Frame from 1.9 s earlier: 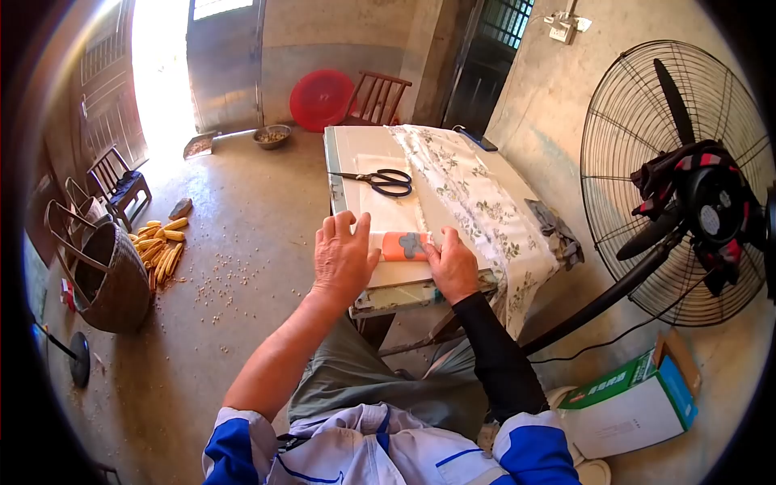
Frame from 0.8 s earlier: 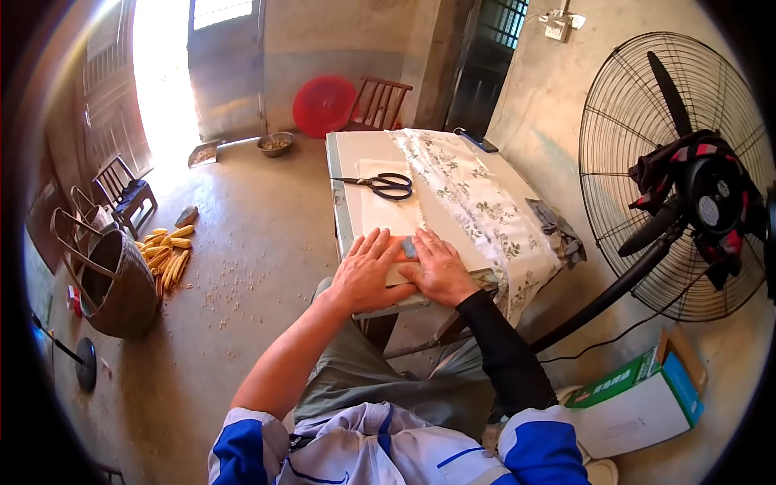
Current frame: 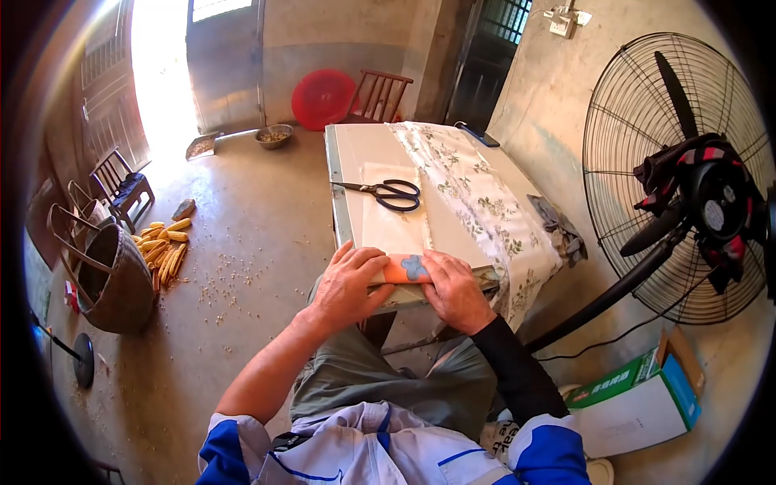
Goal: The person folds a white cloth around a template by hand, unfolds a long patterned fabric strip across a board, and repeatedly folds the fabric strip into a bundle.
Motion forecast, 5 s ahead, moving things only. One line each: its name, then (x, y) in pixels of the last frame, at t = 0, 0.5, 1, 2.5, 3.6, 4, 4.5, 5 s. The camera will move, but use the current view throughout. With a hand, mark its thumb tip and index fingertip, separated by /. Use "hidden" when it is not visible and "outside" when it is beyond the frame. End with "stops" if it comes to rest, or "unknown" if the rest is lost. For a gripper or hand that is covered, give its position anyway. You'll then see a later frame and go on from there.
orange and gray template: (405, 268) (406, 252) (407, 232) hidden hidden hidden hidden hidden
black scissors: (386, 193) (386, 193) (386, 193) (386, 193) (368, 166) (377, 169) stops
left hand: (388, 289)/(387, 261) (368, 259)/(366, 240) (370, 246)/(361, 220) (408, 284)/(398, 231) (407, 294)/(397, 246) (408, 294)/(397, 246) (401, 294)/(397, 255) (376, 285)/(383, 263)
right hand: (426, 286)/(424, 258) (429, 260)/(436, 237) (425, 248)/(446, 225) (395, 262)/(411, 228) (387, 182)/(387, 180) (407, 212)/(408, 204) (425, 291)/(423, 259) (436, 290)/(433, 268)

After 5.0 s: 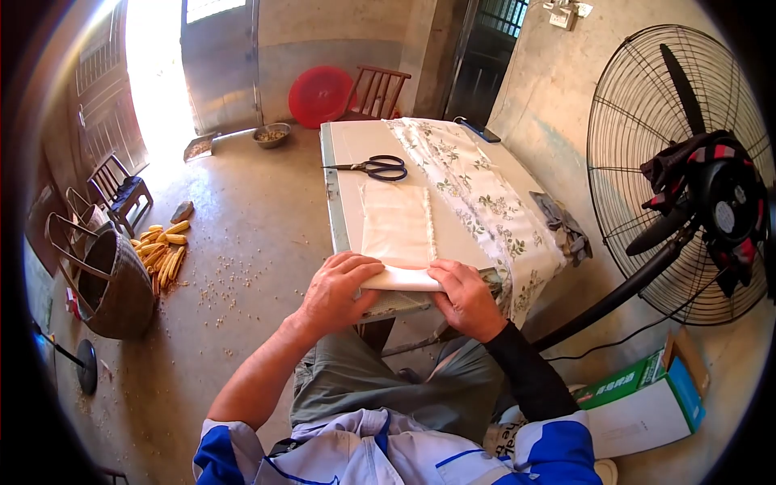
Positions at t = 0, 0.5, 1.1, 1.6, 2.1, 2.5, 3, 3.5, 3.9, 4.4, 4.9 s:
white cloth strip: (399, 242) (397, 237) (396, 232) (392, 222) (394, 228) (395, 246) (395, 237) (396, 235) (396, 231) (390, 223) (391, 223)
left hand: (372, 291)/(379, 268) (374, 265)/(369, 242) (374, 249)/(362, 215) (396, 274)/(395, 242) (395, 286)/(391, 250) (388, 294)/(388, 265) (379, 258)/(377, 229) (377, 251)/(370, 217) (392, 266)/(388, 234) (402, 295)/(387, 234) (403, 296)/(388, 237)
right hand: (436, 295)/(431, 272) (433, 266)/(444, 241) (426, 252)/(429, 241) (401, 256)/(409, 231) (402, 286)/(412, 244) (425, 290)/(426, 262) (429, 257)/(436, 228) (425, 244)/(436, 219) (421, 244)/(422, 239) (380, 275)/(394, 233) (387, 263)/(403, 229)

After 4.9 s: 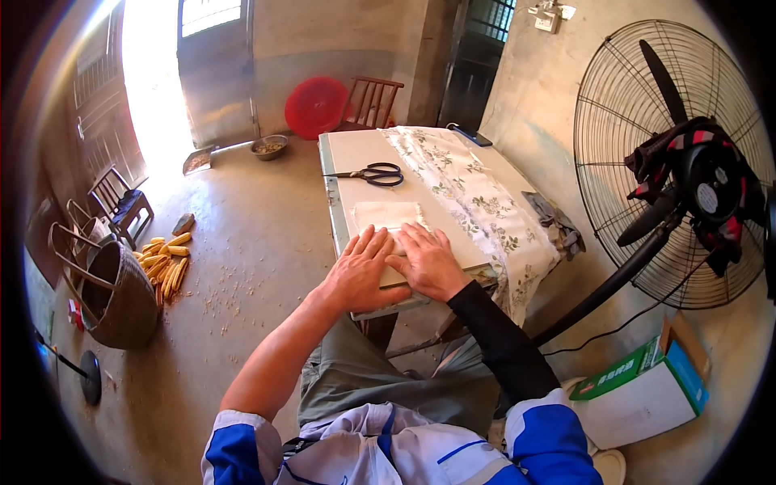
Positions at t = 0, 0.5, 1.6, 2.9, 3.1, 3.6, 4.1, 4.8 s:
white cloth strip: (390, 224) (395, 245) (397, 243) (403, 249) (403, 254) (413, 270) (442, 327) (452, 358)
left hand: (404, 292)/(388, 237) (396, 297)/(391, 256) (374, 255)/(364, 235) (414, 276)/(399, 236) (415, 283)/(399, 236) (409, 300)/(407, 267) (425, 329)/(427, 323) (436, 357)/(450, 363)
right hand: (388, 262)/(402, 230) (404, 278)/(409, 248) (422, 247)/(433, 220) (407, 246)/(410, 225) (408, 256)/(411, 232) (420, 292)/(419, 262) (469, 318)/(464, 278) (471, 354)/(454, 315)

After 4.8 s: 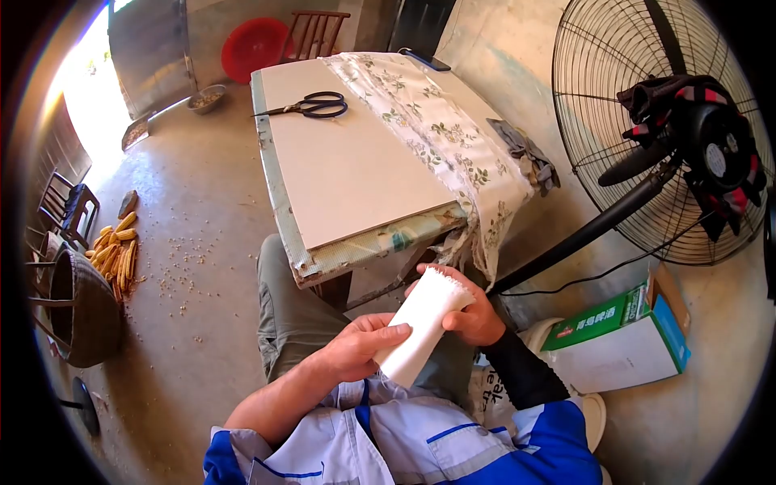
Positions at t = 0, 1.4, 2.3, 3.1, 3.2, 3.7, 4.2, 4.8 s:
white cloth strip: (423, 325) (411, 345) (401, 330) (569, 379) (565, 408) hidden hidden hidden
left hand: (403, 325)/(421, 327) (415, 325)/(414, 305) (398, 301)/(389, 295) (441, 350)/(450, 324) (423, 351)/(429, 330) (392, 354)/(392, 341) (395, 359)/(392, 350) (393, 362)/(391, 355)
right hand: (446, 324)/(420, 269) (413, 341)/(415, 333) (435, 351)/(437, 317) (569, 380)/(562, 369) (560, 409)/(558, 402) (498, 428)/(504, 419) (504, 384)/(503, 386) (489, 388)/(495, 385)

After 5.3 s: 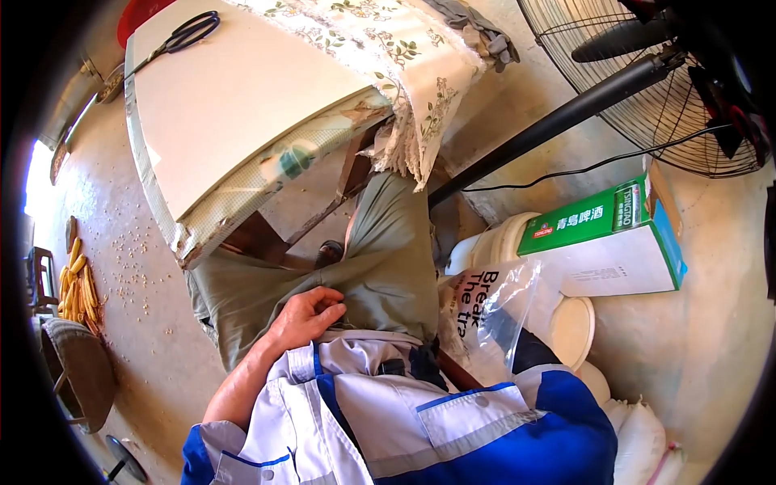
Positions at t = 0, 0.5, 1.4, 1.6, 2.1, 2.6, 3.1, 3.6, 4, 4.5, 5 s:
long floral fabric strip: (386, 34) (386, 34) (386, 34) (386, 34) (386, 34) (386, 34) outside (341, 11) (355, 21) (366, 42) (278, 7)
left hand: (342, 309)/(339, 300) (343, 309)/(339, 299) (343, 310)/(342, 299) (344, 310)/(342, 298) (342, 312)/(342, 299) (338, 310)/(339, 299) (340, 305)/(340, 294) (368, 130)/(389, 127) (369, 140)/(388, 129) (374, 156)/(388, 147) (241, 68)/(277, 82)
right hand: (464, 314)/(470, 307) (465, 316)/(470, 310) (473, 320)/(477, 316) (481, 324)/(485, 320) (510, 356)/(510, 342) (425, 145)/(450, 128) (448, 134)/(466, 135) (363, 197)/(376, 186) (452, 172)/(450, 134) (475, 178)/(460, 161) (329, 241)/(287, 183)

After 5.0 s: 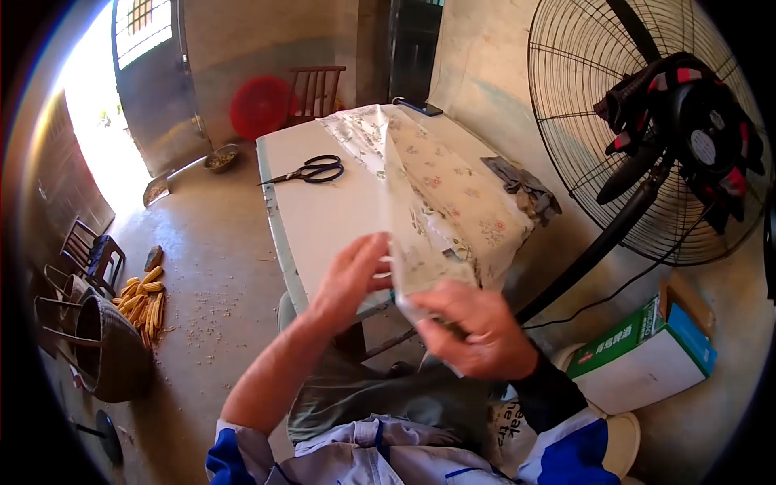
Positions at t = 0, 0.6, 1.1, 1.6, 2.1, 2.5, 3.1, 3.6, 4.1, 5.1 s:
black scissors: (312, 171) (312, 171) (312, 171) (312, 171) (312, 171) (312, 171) (312, 171) (326, 159) (355, 181) (377, 160)
long floral fabric strip: (406, 212) (378, 228) (374, 213) (319, 220) (332, 209) (324, 175) (316, 193) (309, 193) (327, 190) (318, 200)
left hand: (381, 235)/(394, 241) (367, 171)/(357, 161) (351, 125)/(346, 124) (253, 132)/(249, 137) (277, 122)/(278, 124) (293, 146)/(285, 132) (318, 247)/(313, 227) (328, 259)/(319, 242) (325, 268)/(317, 252) (334, 277)/(332, 256)
right hand: (424, 327)/(412, 301) (368, 388)/(348, 372) (420, 335)/(396, 324) (374, 267)/(372, 252) (371, 275)/(365, 256) (363, 265)/(341, 240) (356, 174)/(355, 162) (332, 185)/(340, 177) (397, 216)/(396, 210) (405, 187)/(417, 176)

